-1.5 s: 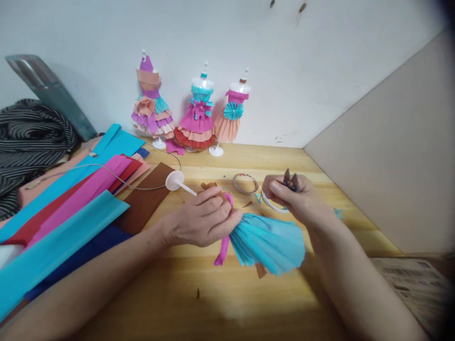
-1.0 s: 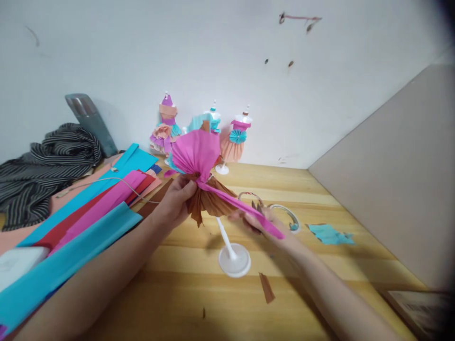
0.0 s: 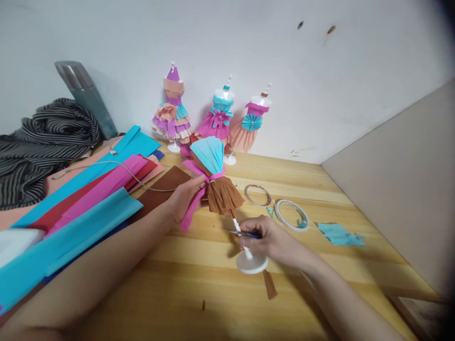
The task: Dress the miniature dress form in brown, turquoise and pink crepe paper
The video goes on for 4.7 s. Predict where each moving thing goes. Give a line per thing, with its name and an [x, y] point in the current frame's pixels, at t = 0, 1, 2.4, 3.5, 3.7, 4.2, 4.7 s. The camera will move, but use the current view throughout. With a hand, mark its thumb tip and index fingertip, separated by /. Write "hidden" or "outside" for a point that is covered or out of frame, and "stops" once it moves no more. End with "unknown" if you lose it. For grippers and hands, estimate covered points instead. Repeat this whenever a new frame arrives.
miniature dress form with brown, turquoise and pink crepe paper: [215, 180] [238, 214] [242, 216] [241, 219] [244, 219] [248, 218] [250, 221]
small blue thread snips: [247, 234] [270, 222] [261, 206] [270, 213] [268, 221] [273, 215] [276, 218]
left hand: [211, 179]/[219, 184] [247, 222]/[249, 210] [240, 216]/[240, 225] [244, 216]/[243, 218] [252, 219]/[244, 213] [248, 215]/[242, 213] [251, 221]/[244, 214]
right hand: [234, 242]/[248, 249] [253, 224]/[270, 234] [251, 212]/[260, 219] [251, 214]/[266, 224] [248, 219]/[259, 223] [255, 213]/[266, 222] [253, 214]/[265, 220]

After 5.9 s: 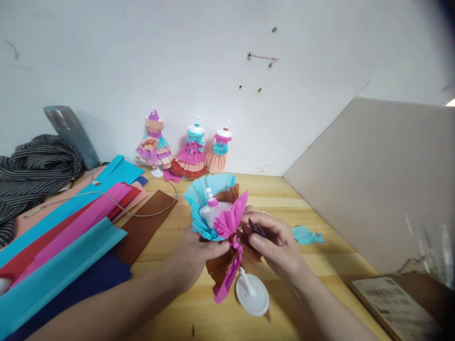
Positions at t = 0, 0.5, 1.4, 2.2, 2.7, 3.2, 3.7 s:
miniature dress form with brown, turquoise and pink crepe paper: [227, 233] [207, 212] [186, 185] [199, 206] [200, 207] [207, 223] [214, 255]
small blue thread snips: [257, 229] [255, 222] [266, 313] [287, 232] [292, 256] [273, 221] [283, 207]
turquoise crepe paper scrap: [306, 236] [306, 236] [306, 236] [306, 236] [286, 251] [248, 256] [248, 256]
left hand: [236, 240]/[239, 224] [209, 211]/[209, 207] [188, 182]/[189, 183] [207, 207]/[206, 205] [205, 206]/[208, 207] [215, 226]/[218, 214] [221, 284]/[212, 273]
right hand: [250, 236]/[237, 229] [247, 226]/[235, 216] [257, 312]/[259, 330] [276, 232]/[270, 231] [279, 253]/[278, 250] [258, 222]/[252, 221] [289, 203]/[259, 203]

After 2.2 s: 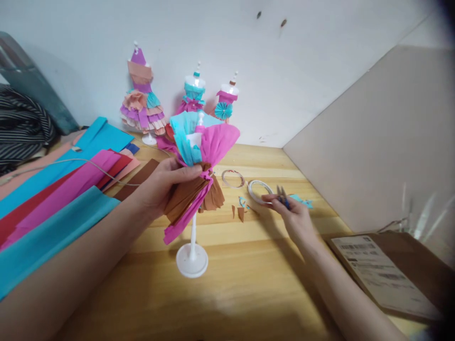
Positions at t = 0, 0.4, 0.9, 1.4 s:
miniature dress form with brown, turquoise and pink crepe paper: [200, 172] [201, 174] [209, 190] [221, 225]
small blue thread snips: [283, 199] [283, 219] [277, 189] [302, 171]
turquoise crepe paper scrap: [301, 202] [279, 216] [249, 222] [249, 222]
left hand: [210, 173]/[208, 171] [208, 172]/[209, 174] [220, 193]/[222, 181] [230, 255]/[217, 243]
right hand: [272, 199]/[266, 198] [272, 217]/[270, 215] [262, 189]/[253, 189] [317, 165]/[271, 168]

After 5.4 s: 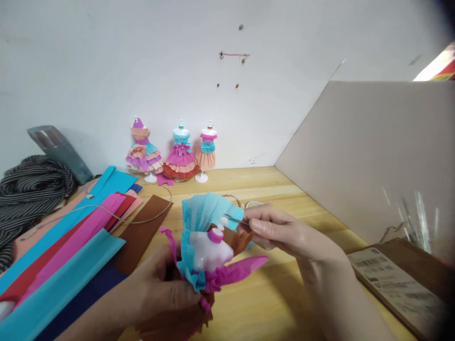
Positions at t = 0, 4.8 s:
miniature dress form with brown, turquoise and pink crepe paper: [204, 268] [213, 291]
small blue thread snips: [240, 223] [238, 234]
left hand: [205, 291]/[211, 292] [210, 328]/[222, 304]
right hand: [250, 223]/[256, 244] [242, 234]/[259, 251]

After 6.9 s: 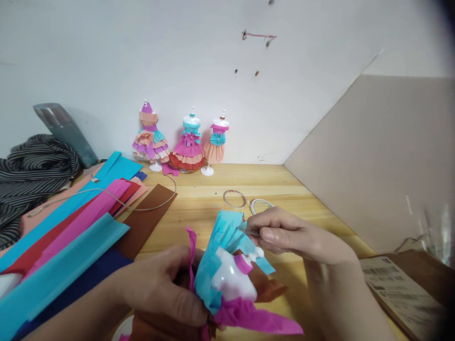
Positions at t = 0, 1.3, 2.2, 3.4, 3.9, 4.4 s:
miniature dress form with brown, turquoise and pink crepe paper: [219, 292] [222, 297] [221, 307] [215, 309] [214, 307] [214, 314]
small blue thread snips: [252, 232] [252, 235] [248, 241] [246, 237] stops
left hand: [212, 327]/[226, 304] [217, 332]/[229, 306] [208, 337]/[221, 321] [195, 336]/[217, 321] outside/[211, 319] outside/[210, 329]
right hand: [262, 234]/[269, 255] [257, 239]/[268, 255] [257, 245]/[273, 257] [262, 245]/[264, 265] [261, 241]/[258, 261] [254, 244]/[248, 260]

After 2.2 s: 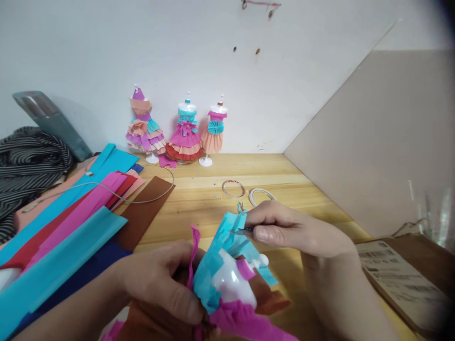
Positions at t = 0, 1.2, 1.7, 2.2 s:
left hand: [203, 329]/[218, 310] [189, 328]/[214, 310] [182, 340]/[208, 308] outside/[207, 317]
right hand: [255, 235]/[271, 245] [260, 235]/[262, 254] [259, 231]/[256, 250] [251, 234]/[245, 249]

